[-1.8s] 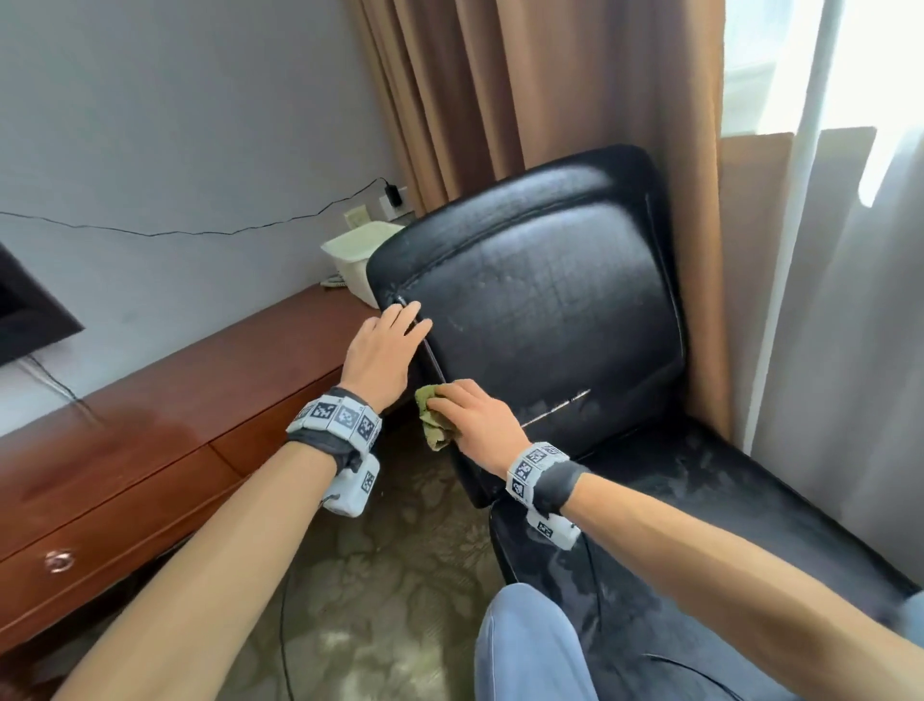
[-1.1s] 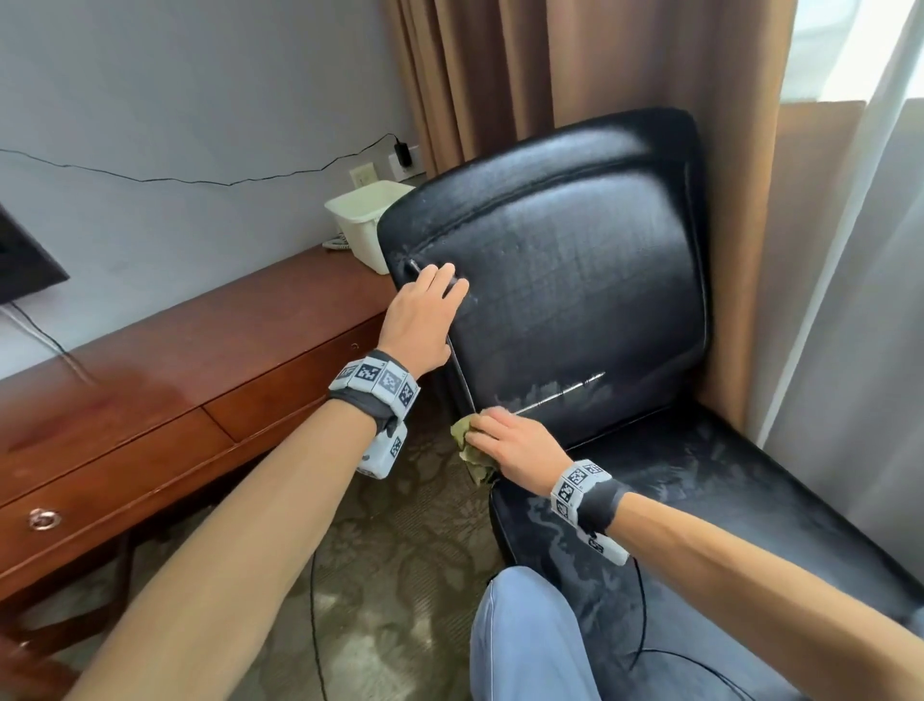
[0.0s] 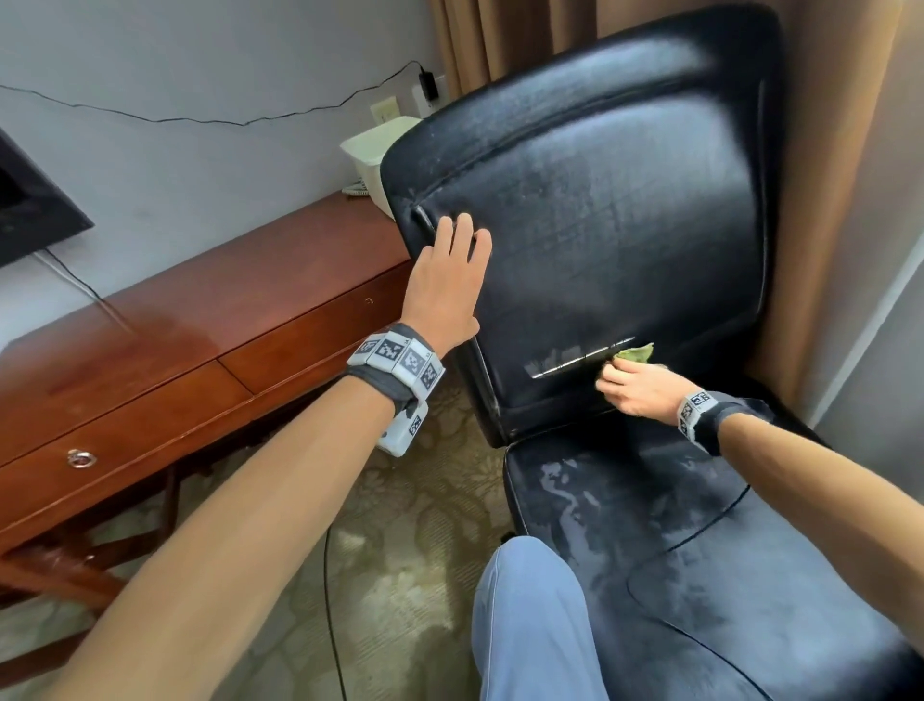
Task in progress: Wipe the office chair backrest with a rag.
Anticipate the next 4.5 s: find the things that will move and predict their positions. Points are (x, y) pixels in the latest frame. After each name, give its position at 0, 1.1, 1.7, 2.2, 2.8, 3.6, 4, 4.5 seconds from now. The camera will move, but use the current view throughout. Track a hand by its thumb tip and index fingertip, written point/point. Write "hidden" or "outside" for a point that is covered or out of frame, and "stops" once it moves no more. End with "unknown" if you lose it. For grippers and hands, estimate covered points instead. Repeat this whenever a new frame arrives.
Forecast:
green rag: (634, 354) (645, 381) (715, 352) (556, 419) (721, 337) (681, 371) (571, 410) (630, 392)
left hand: (469, 325)/(474, 233) (481, 315)/(508, 229) stops
right hand: (620, 379)/(622, 381) (628, 381)/(639, 377) (701, 351)/(713, 348) (544, 424)/(544, 421) (715, 345)/(726, 320) (661, 379)/(667, 376) (558, 424)/(557, 415) (626, 396)/(626, 388)

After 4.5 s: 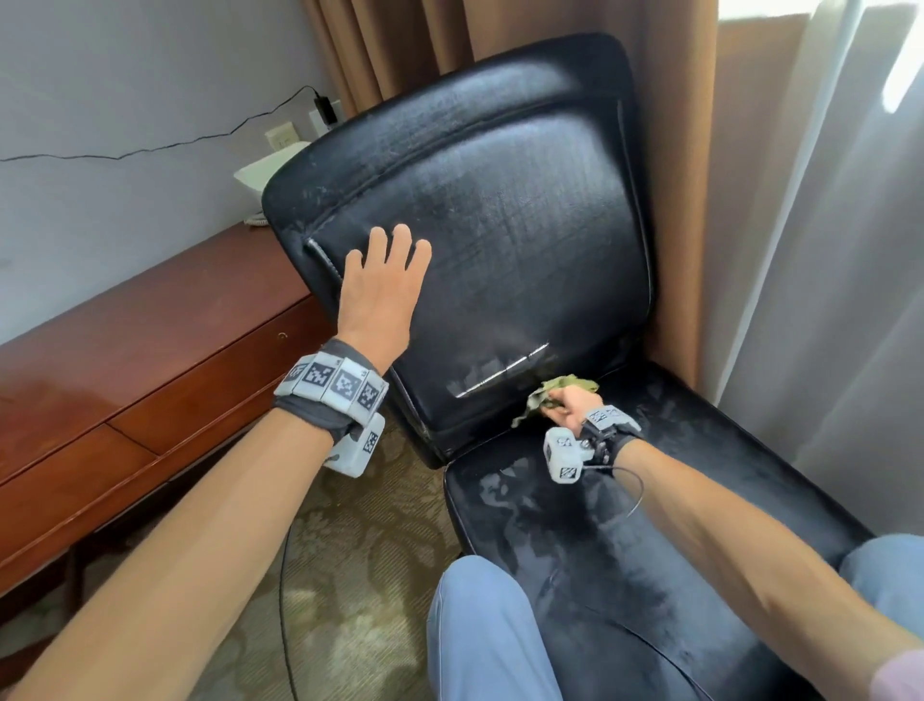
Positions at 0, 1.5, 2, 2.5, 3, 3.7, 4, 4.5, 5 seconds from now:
green rag: (554, 392) (448, 450) (446, 455) (446, 441) (415, 441) (440, 394) (443, 325) (464, 394) (397, 258)
left hand: (389, 335)/(412, 246) (344, 364)/(363, 278) (346, 366)/(364, 279) (360, 367)/(368, 278) (362, 365)/(369, 278) (370, 366)/(371, 277) (376, 357)/(371, 277) (376, 355)/(372, 275) (267, 364)/(273, 291)
right hand: (551, 396)/(551, 389) (430, 457)/(435, 456) (444, 454)/(448, 460) (443, 450)/(444, 443) (403, 443)/(423, 436) (435, 391)/(442, 381) (427, 365)/(417, 337) (465, 439)/(448, 418) (394, 310)/(377, 277)

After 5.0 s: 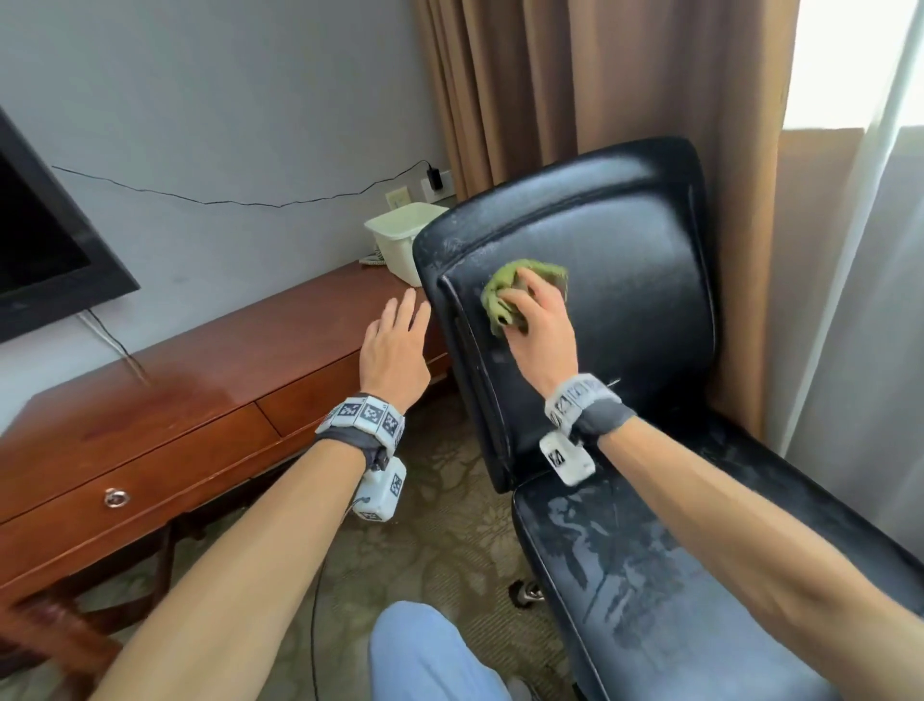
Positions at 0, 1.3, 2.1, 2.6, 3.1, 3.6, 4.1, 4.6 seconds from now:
green rag: (517, 288) (580, 397) (593, 405) (564, 463) (653, 413) (517, 198) outside (231, 104)
left hand: (408, 358)/(421, 304) (511, 387)/(497, 352) (480, 399)/(488, 352) (500, 406)/(499, 360) (641, 441)/(627, 375) (503, 225)/(490, 181) outside (118, 98)/(142, 47)
right hand: (508, 327)/(500, 301) (601, 403)/(581, 399) (576, 422)/(579, 412) (557, 474)/(555, 463) (642, 414)/(636, 403) (501, 197)/(494, 203) outside (211, 91)/(245, 104)

